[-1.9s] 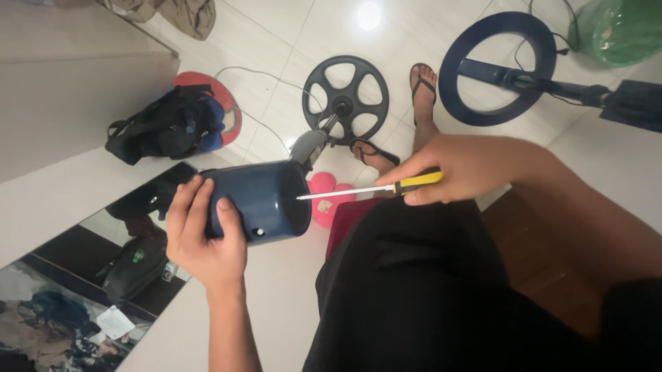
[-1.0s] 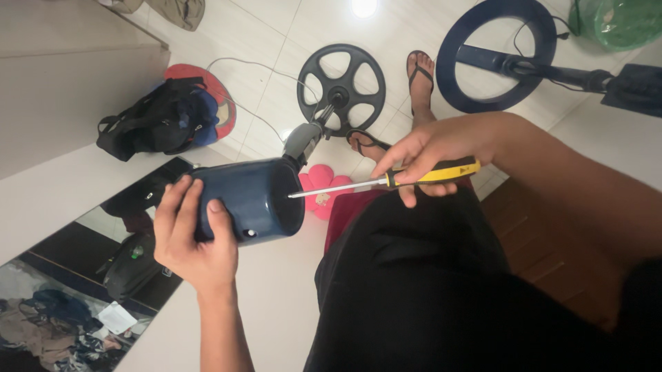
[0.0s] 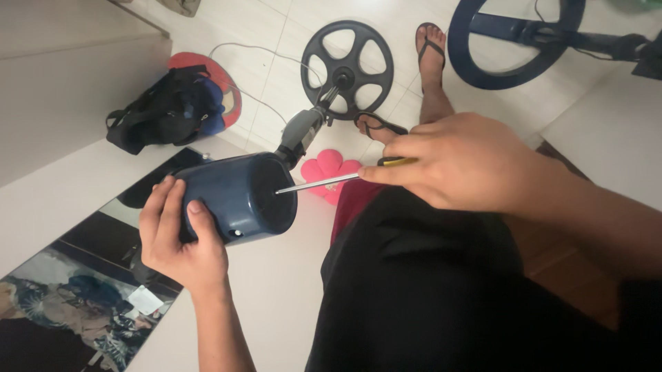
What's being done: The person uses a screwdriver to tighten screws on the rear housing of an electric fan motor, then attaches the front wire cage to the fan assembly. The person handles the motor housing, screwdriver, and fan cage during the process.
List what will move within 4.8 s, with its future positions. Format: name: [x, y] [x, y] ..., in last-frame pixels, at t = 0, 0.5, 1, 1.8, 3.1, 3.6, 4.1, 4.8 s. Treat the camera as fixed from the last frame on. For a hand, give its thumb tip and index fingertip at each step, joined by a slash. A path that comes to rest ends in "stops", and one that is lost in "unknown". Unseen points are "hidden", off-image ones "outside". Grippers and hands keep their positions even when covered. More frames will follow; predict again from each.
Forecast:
yellow and black screwdriver: [381, 167] [379, 175] [377, 175] [382, 170] [380, 172] [383, 153] [384, 145] [510, 76]
stand fan with navy motor housing: [236, 198] [236, 198] [234, 199] [231, 202] [230, 200] [233, 202] [229, 203] [222, 212]
left hand: [194, 200]/[178, 182] [198, 201]/[182, 180] [196, 200]/[181, 180] [207, 197]/[189, 180] [208, 190]/[189, 176] [212, 190]/[190, 177] [210, 189]/[189, 177] [205, 195]/[179, 186]
right hand: [400, 184]/[365, 176] [383, 190]/[347, 173] [374, 197]/[347, 178] [385, 169]/[382, 168] [386, 191]/[383, 178] [386, 174]/[377, 151] [391, 161]/[376, 154] [510, 90]/[489, 75]

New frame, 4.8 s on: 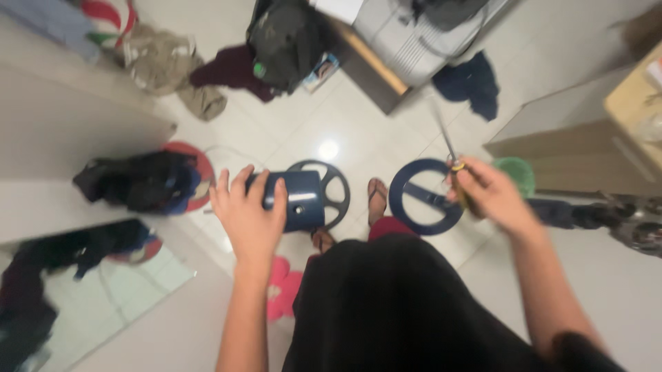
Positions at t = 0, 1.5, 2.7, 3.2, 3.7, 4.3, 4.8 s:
yellow and black screwdriver: [456, 165] [357, 51] [277, 234] [344, 211] [322, 199] [316, 194] [316, 195]
stand fan with navy motor housing: [284, 200] hidden [288, 183] [288, 183] [294, 184] [288, 180] [287, 185]
small black oscillation knob: hidden hidden [214, 125] [269, 192] [293, 197] [298, 186] [300, 190]
left hand: [279, 185]/[266, 173] [346, 27]/[352, 34] [246, 228]/[248, 219] [322, 227]/[319, 224] [295, 156]/[315, 214] [290, 152]/[307, 214] [289, 158]/[309, 217]
right hand: [458, 168]/[445, 167] outside [209, 112]/[191, 126] [259, 184]/[259, 202] [281, 196]/[286, 205] [286, 186]/[291, 197] [287, 183]/[295, 196]

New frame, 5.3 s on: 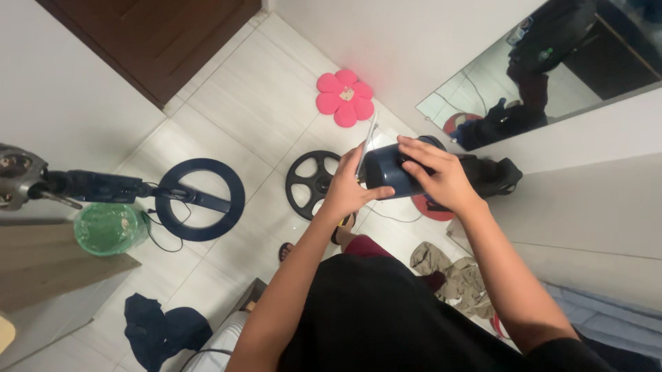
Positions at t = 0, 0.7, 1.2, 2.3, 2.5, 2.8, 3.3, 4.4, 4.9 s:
yellow and black screwdriver: [362, 163] [404, 238] [471, 208] [477, 204] [431, 193] [477, 201] [475, 209] [474, 190] [458, 190]
stand fan with navy motor housing: [401, 168] [410, 166] [415, 168] [411, 168] [411, 169] [410, 169] [411, 167] [416, 169] [421, 168]
left hand: [393, 192]/[366, 140] [403, 237]/[406, 216] [410, 172]/[406, 159] [403, 168]/[398, 157] [401, 171]/[397, 159] [403, 177]/[397, 157] [400, 185]/[392, 154] [406, 175]/[408, 159] [409, 172]/[403, 166]
right hand: [407, 165]/[402, 147] [418, 260]/[418, 262] [469, 246]/[460, 236] [476, 239]/[475, 222] [447, 226]/[446, 209] [476, 239]/[477, 220] [471, 239]/[470, 223] [471, 219]/[464, 210] [457, 219]/[449, 209]

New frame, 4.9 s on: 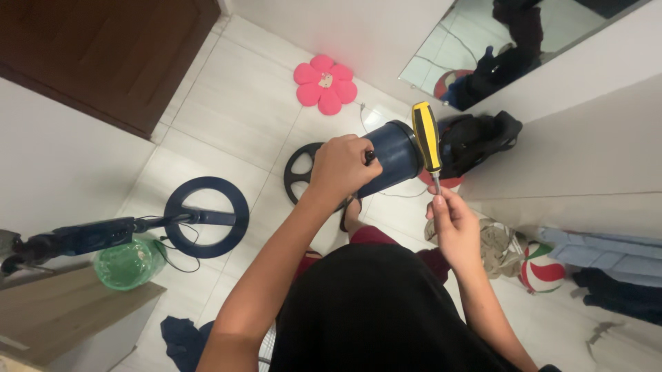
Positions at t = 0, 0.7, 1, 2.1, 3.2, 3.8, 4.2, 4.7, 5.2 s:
yellow and black screwdriver: [433, 168] [419, 176] [426, 178] [429, 178] [454, 102] [431, 91] [390, 99] [288, 221] outside
stand fan with navy motor housing: [385, 157] [379, 157] [379, 157] [383, 158] [372, 152] [374, 150] [369, 152] [365, 139] [365, 139]
small black oscillation knob: [369, 156] [362, 156] [364, 157] [366, 157] hidden hidden [334, 152] hidden hidden
left hand: [375, 162]/[369, 157] [369, 162]/[364, 151] [371, 162]/[365, 150] [375, 161]/[366, 152] [357, 157]/[342, 146] [352, 154]/[341, 150] [344, 151]/[324, 145] [232, 253]/[220, 230] outside
right hand: [437, 199]/[429, 190] [427, 210]/[421, 200] [434, 210]/[427, 200] [435, 211]/[431, 199] [466, 130]/[457, 124] [453, 109]/[440, 107] [419, 115]/[404, 117] [318, 210]/[314, 220] [265, 353]/[260, 355]

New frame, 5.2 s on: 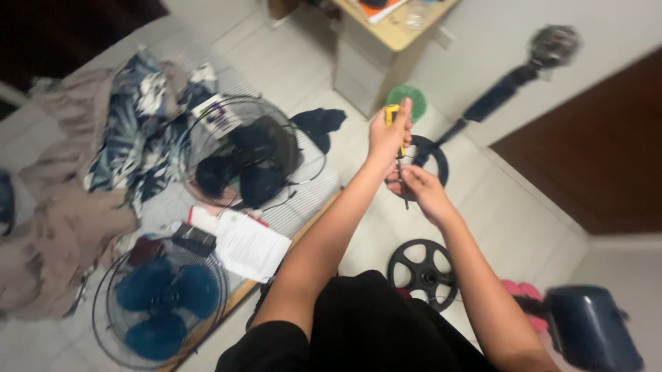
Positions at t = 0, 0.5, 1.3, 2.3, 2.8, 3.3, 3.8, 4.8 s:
yellow and black screwdriver: [398, 153] [345, 143] [366, 122] [393, 25] [397, 7] [394, 17] stops
left hand: [407, 103]/[406, 117] [329, 97]/[335, 114] [338, 103]/[344, 102] [315, 142]/[317, 147] [325, 165]/[327, 167] [296, 186]/[296, 187] [295, 171]/[277, 167] [286, 220]/[282, 227]
right hand: [405, 175]/[397, 170] [362, 165]/[355, 174] [381, 151]/[372, 153] [379, 39]/[378, 38] [379, 21]/[383, 20] [379, 22]/[391, 25] [385, 39]/[386, 37] [278, 167]/[268, 157]

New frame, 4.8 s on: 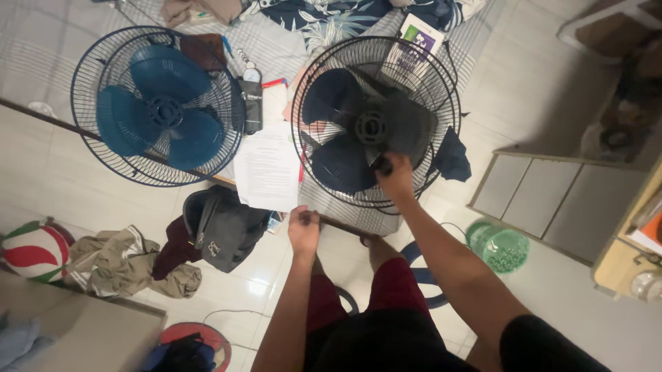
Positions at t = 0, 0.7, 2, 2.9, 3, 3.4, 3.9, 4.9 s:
black wire fan cage: [374, 124] [372, 122] outside outside outside outside outside outside
black plastic ring nut: [383, 165] [470, 186] outside outside outside outside outside outside
left hand: [316, 212]/[306, 207] [330, 180]/[320, 173] [425, 274]/[460, 261] outside outside outside outside outside
right hand: [376, 171]/[384, 152] [495, 193]/[478, 166] outside outside outside outside outside outside

